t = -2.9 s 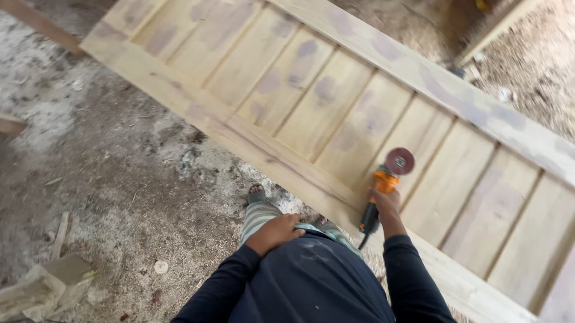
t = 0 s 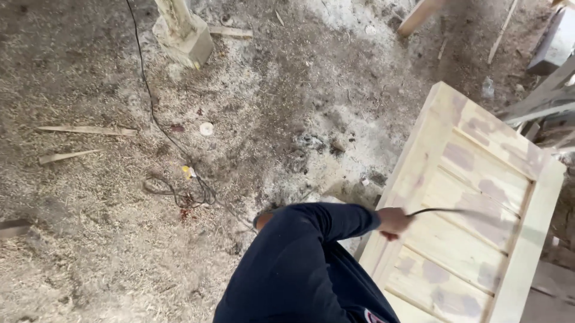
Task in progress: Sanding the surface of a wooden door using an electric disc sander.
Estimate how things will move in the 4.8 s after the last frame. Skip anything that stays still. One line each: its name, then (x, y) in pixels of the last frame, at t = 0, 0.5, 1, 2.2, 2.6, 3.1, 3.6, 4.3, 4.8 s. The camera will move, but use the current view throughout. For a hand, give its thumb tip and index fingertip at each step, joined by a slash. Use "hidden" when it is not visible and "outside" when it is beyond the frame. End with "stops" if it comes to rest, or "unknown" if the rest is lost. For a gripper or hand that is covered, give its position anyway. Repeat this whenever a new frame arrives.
orange and grey corded disc sander: hidden outside outside outside outside outside outside outside (535, 322)
left hand: (416, 217)/(402, 234) (384, 213)/(399, 206) outside outside outside/(351, 317) outside/(371, 322) outside outside outside

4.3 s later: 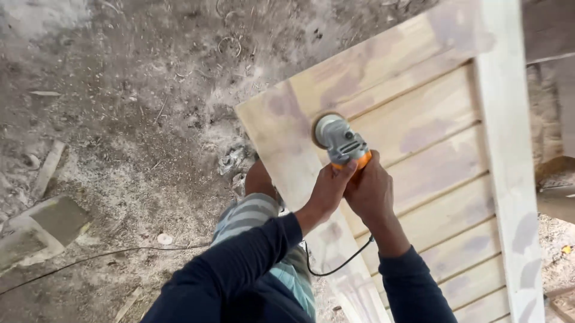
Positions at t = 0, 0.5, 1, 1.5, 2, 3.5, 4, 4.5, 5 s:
orange and grey corded disc sander: (348, 154) (342, 150) (327, 167) (372, 145) (302, 169) (334, 138) (369, 116) (443, 83) (454, 66)
left hand: (352, 162)/(357, 168) (348, 158)/(354, 157) (335, 175)/(344, 182) (384, 154)/(380, 160) (306, 178)/(318, 178) (340, 148)/(352, 153) (379, 121)/(385, 127) (459, 84)/(454, 105) (469, 60)/(464, 83)
right hand: (337, 171)/(362, 159) (338, 163)/(359, 146) (328, 183)/(346, 158) (354, 158)/(386, 148) (306, 186)/(314, 156) (331, 157)/(349, 127) (364, 134)/(383, 110) (429, 104)/(460, 86) (438, 87)/(469, 73)

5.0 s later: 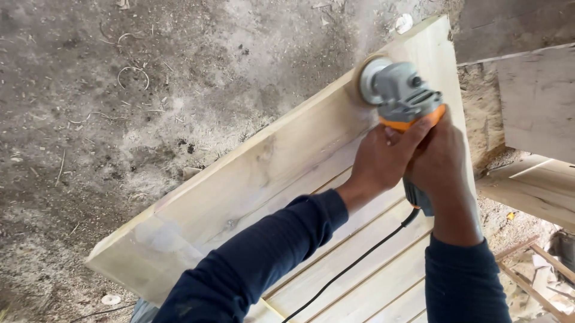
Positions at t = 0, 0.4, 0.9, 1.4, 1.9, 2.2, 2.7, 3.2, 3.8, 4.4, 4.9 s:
orange and grey corded disc sander: (409, 111) (428, 126) (451, 144) (408, 172) (331, 194) (256, 226) (275, 220) (391, 156) (409, 137) (367, 165) (411, 141)
left hand: (423, 121)/(417, 134) (446, 139)/(435, 149) (470, 159)/(451, 169) (423, 192)/(410, 196) (343, 213)/(347, 207) (273, 244)/(285, 235) (287, 240)/(296, 223) (404, 177)/(395, 185) (270, 200)/(258, 161) (171, 184)/(137, 144) (176, 182)/(141, 145)
right hand: (389, 131)/(424, 116) (407, 144)/(439, 132) (428, 158)/(452, 148) (387, 189)/(417, 178) (331, 213)/(350, 194) (265, 252)/(276, 226) (281, 243)/(292, 220) (374, 175)/(390, 167) (389, 152)/(418, 135) (350, 185)/(376, 165) (389, 160)/(423, 140)

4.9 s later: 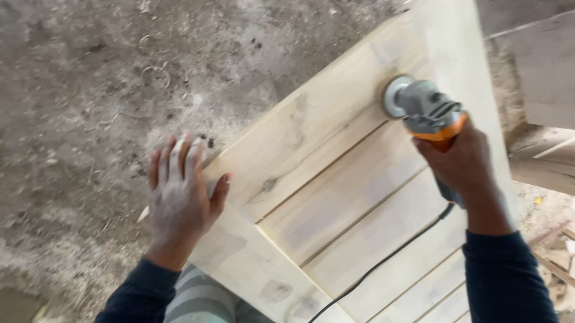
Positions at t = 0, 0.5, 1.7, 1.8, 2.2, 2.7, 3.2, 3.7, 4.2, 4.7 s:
orange and grey corded disc sander: (433, 121) (479, 112) (307, 197) (288, 204) (376, 112) (449, 55) (329, 95) (306, 141) (326, 181) (326, 202)
left hand: (226, 174)/(196, 141) (228, 180)/(195, 144) (167, 207)/(146, 170) (164, 216)/(135, 172) (171, 215)/(123, 164) (187, 210)/(139, 163) (162, 206)/(114, 157) (211, 250)/(205, 229) (323, 225)/(326, 204) (335, 215)/(332, 224)
right hand: (415, 141)/(444, 120) (457, 129)/(485, 117) (302, 219)/(322, 194) (290, 224)/(305, 196) (359, 137)/(383, 115) (429, 60)/(442, 57) (316, 125)/(345, 96) (296, 167)/(324, 141) (321, 200)/(346, 175) (321, 228)/(345, 204)

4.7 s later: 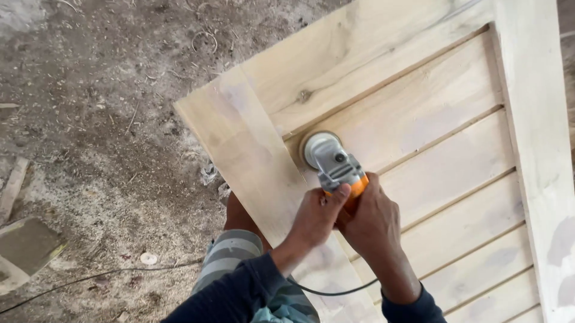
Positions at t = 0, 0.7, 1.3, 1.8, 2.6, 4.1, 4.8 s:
orange and grey corded disc sander: (341, 176) (336, 195) (315, 165) (324, 193) (344, 197) (329, 198) (399, 160)
left hand: (347, 187)/(347, 205) (342, 209)/(344, 230) (319, 177)/(330, 193) (329, 208)/(336, 224) (350, 211)/(357, 224) (332, 225)/(334, 227) (410, 170)/(408, 189)
right hand: (331, 200)/(361, 180) (331, 219)/(354, 197) (313, 190)/(336, 166) (324, 214)/(344, 191) (343, 217)/(363, 193) (341, 212)/(359, 185) (389, 193)/(415, 162)

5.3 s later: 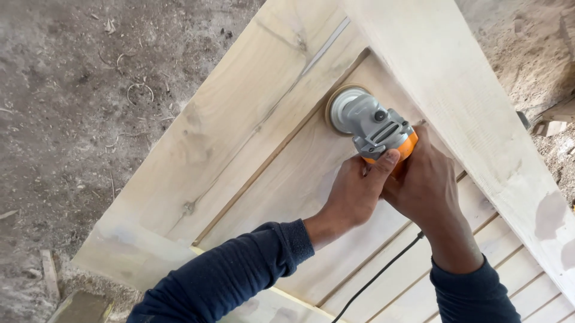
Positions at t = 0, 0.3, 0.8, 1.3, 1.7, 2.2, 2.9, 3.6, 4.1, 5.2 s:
orange and grey corded disc sander: (383, 136) (406, 127) (421, 151) (428, 183) (423, 178) (429, 178) (398, 203) (397, 196) (347, 230) (425, 187)
left hand: (395, 152)/(391, 175) (421, 142)/(412, 171) (441, 167)/(428, 188) (447, 203)/(429, 218) (437, 198)/(422, 215) (443, 196)/(431, 209) (412, 228)/(397, 237) (411, 217)/(401, 229) (355, 253)/(363, 249) (438, 208)/(430, 218)
right hand: (368, 172)/(400, 145) (384, 169)/(423, 137) (399, 186)/(435, 162) (409, 209)/(441, 191) (402, 206)/(431, 188) (409, 203)/(438, 186) (388, 228)/(410, 211) (390, 219)/(413, 200) (347, 255)/(366, 227) (406, 214)/(433, 195)

